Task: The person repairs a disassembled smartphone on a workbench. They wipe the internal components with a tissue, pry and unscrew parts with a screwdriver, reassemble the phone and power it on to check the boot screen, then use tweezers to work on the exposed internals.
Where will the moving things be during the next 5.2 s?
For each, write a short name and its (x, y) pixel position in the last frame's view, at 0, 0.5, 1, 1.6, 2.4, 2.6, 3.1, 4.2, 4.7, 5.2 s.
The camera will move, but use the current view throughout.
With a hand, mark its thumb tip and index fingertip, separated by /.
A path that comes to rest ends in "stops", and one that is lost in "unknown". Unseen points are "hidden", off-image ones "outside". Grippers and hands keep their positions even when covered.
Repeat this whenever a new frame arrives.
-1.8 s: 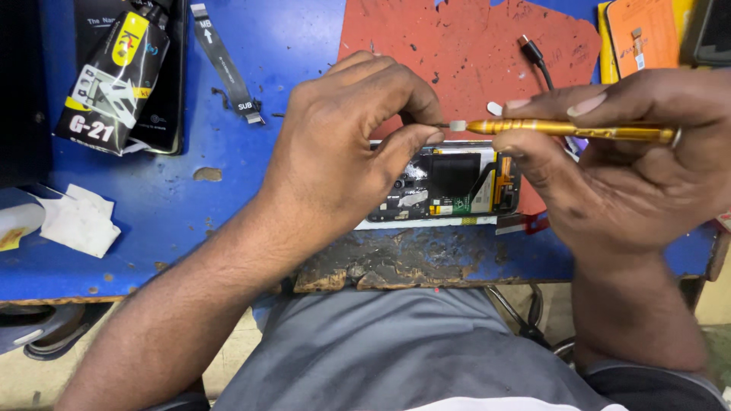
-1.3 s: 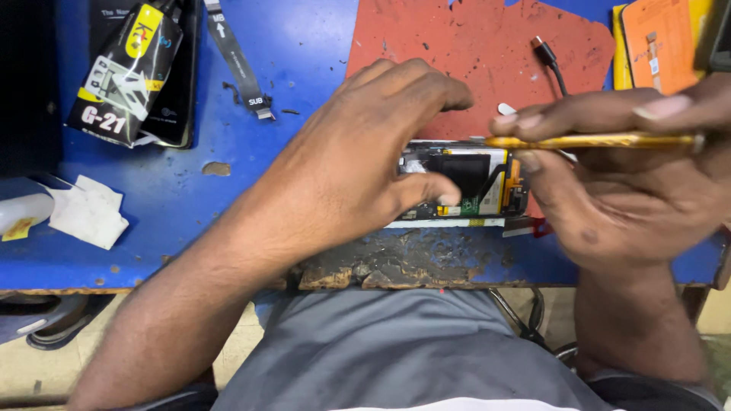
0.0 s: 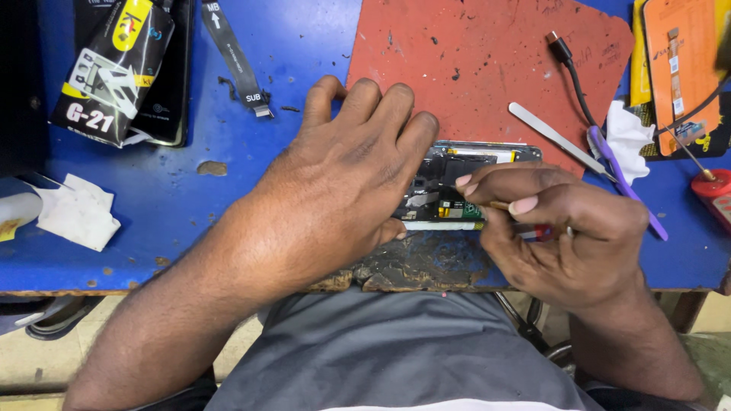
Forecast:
gold precision screwdriver: (500, 207) (474, 206) (473, 199) (452, 216) (455, 203) (625, 150) (660, 176) stops
Oppo smartphone without back cover: (432, 183) (432, 183) (432, 183) (432, 183) (432, 183) (432, 183) (448, 184) (464, 47) (482, 48) (497, 40)
left hand: (392, 231)/(415, 140) (396, 227)/(414, 140) (395, 225)/(417, 146) (394, 224)/(414, 149) (389, 224)/(414, 149) (382, 233)/(413, 150) (402, 222)/(402, 157) outside (489, 30)/outside (485, 13)/outside
right hand: (483, 210)/(523, 202) (468, 207)/(503, 213) (454, 207)/(493, 190) (450, 217)/(478, 201) (449, 205)/(474, 195) (540, 148)/(584, 131) (496, 208)/(506, 176) (491, 109)/(535, 27) (510, 98)/(541, 9) (518, 96)/(552, 3)

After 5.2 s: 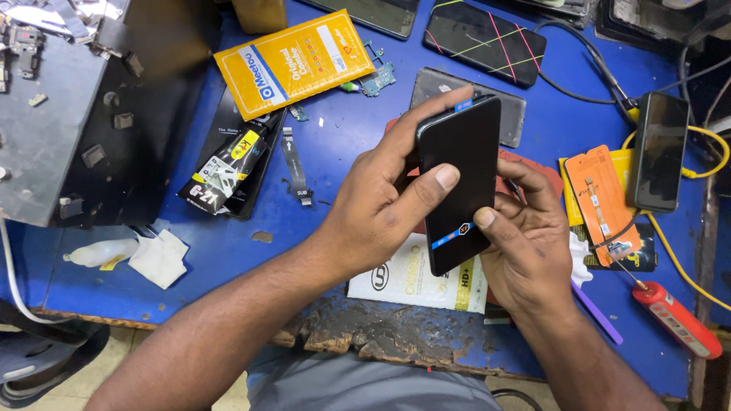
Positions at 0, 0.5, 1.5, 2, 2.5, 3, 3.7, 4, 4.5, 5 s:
Oppo smartphone without back cover: (459, 184) (457, 185) (448, 183) (443, 183) (442, 183) (416, 150) (426, 152) (435, 162) (441, 167) (451, 172)
left hand: (449, 173)/(454, 99) (443, 166)/(456, 118) (438, 163)/(448, 121) (431, 154)/(441, 122) (428, 157)/(438, 122) (399, 114)/(393, 69) (417, 133)/(408, 81) (427, 148)/(419, 92) (418, 153)/(429, 79) (430, 163)/(441, 91)
right hand: (481, 216)/(498, 164) (479, 222)/(508, 176) (474, 222)/(501, 174) (469, 218)/(490, 171) (467, 218)/(488, 172) (440, 246)/(468, 160) (440, 240)/(471, 165) (445, 233)/(468, 176) (450, 231)/(470, 176) (451, 232)/(460, 164)

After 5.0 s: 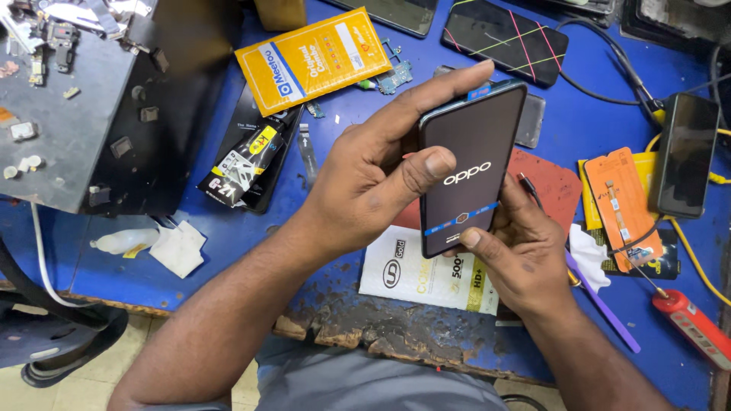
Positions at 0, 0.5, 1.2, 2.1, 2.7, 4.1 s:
Oppo smartphone without back cover: (468, 171) (453, 167) (439, 166) (467, 153) (440, 154) (433, 259)
left hand: (447, 161)/(460, 89) (435, 144)/(443, 102) (431, 136)/(423, 86) (475, 196)/(480, 169) (453, 186)/(464, 166) (351, 274)/(358, 229)
right hand: (466, 231)/(477, 163) (464, 231)/(481, 170) (467, 229)/(466, 188) (513, 202)/(520, 175) (453, 245)/(483, 211) (450, 309)/(452, 265)

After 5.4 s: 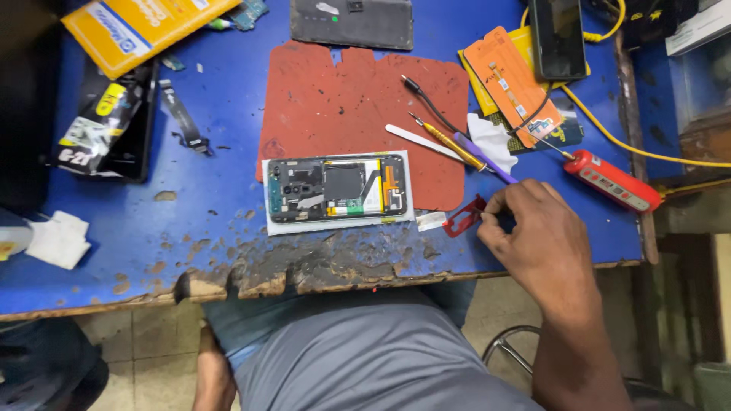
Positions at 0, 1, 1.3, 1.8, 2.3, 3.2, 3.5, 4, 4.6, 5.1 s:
red plastic film with cutout: (464, 217) (413, 203) (345, 176) (239, 134) stops
small grey strip: hidden hidden hidden (361, 150) (277, 178) (284, 174) (283, 173) (279, 178) (279, 167) (280, 165)
left hand: (208, 309)/(220, 295) (401, 240)/(395, 174) (280, 166)/(278, 123) (218, 181)/(209, 145) (316, 240)/(320, 208) (314, 248)/(318, 214) stops
right hand: (489, 219)/(497, 212) (443, 211)/(440, 194) (449, 176)/(446, 163) (386, 151)/(383, 137) (306, 186)/(295, 169) (308, 186)/(298, 169) (308, 184)/(298, 166) (304, 185)/(296, 171) (302, 175)/(297, 160) (302, 170)/(298, 159)

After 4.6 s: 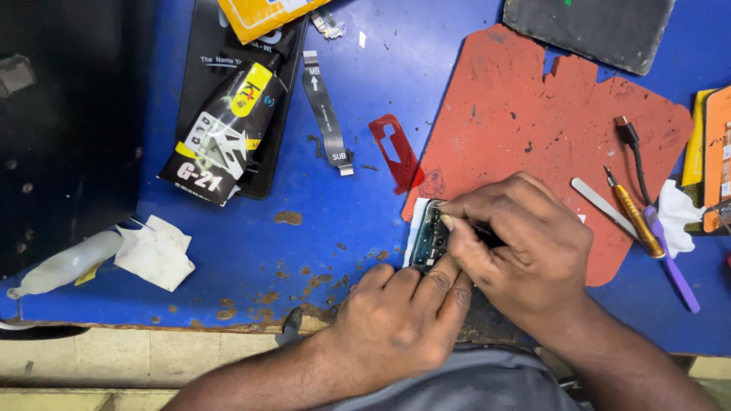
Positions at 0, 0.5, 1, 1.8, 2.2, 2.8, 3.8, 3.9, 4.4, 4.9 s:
silver metal tweezers: (609, 210) (609, 210) (609, 210) (609, 210) (609, 210) (609, 210) (609, 210) (609, 210) outside (604, 227)
small grey strip: (441, 215) (444, 212) (454, 209) (467, 208) (459, 211) hidden hidden hidden (616, 264) (616, 264)
left hand: (445, 302)/(455, 267) (444, 300)/(456, 265) (446, 299)/(458, 267) (448, 296)/(465, 262) (442, 296)/(463, 260) (444, 294)/(460, 260) (457, 282)/(468, 251) (458, 283)/(467, 252) (450, 290)/(475, 261) (454, 292)/(469, 258)
right hand: (454, 217)/(459, 203) (455, 211)/(459, 202) (463, 210)/(468, 199) (479, 213)/(486, 201) (475, 212)/(471, 195) (476, 221)/(455, 198) (605, 257)/(614, 248) (623, 238)/(631, 227) (690, 221)/(721, 213) (518, 224)/(526, 218)

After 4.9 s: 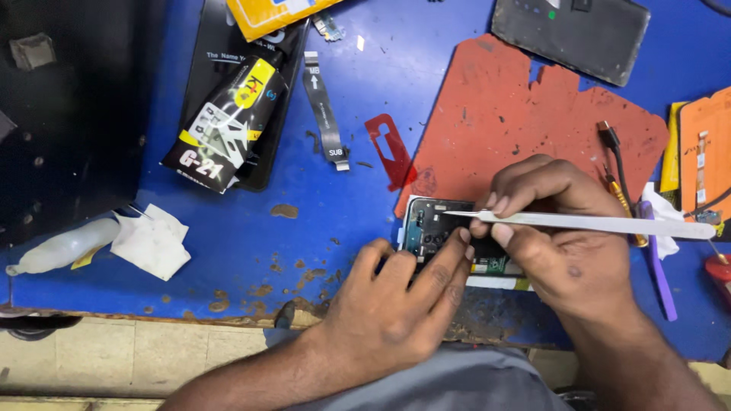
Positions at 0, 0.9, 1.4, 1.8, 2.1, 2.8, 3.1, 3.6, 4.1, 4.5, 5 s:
silver metal tweezers: (583, 223) (540, 221) (536, 216) (542, 207) (537, 217) (542, 227) (569, 225) (576, 230) (552, 229) (568, 238) (530, 245)
right hand: (504, 223)/(512, 217) (462, 217)/(476, 201) (461, 210)/(473, 196) (467, 201)/(483, 192) (459, 211)/(473, 197) (459, 214)/(476, 202) (483, 214)/(502, 201) (493, 213)/(512, 201) (472, 218)/(485, 204) (481, 217)/(499, 205) (451, 223)/(462, 210)

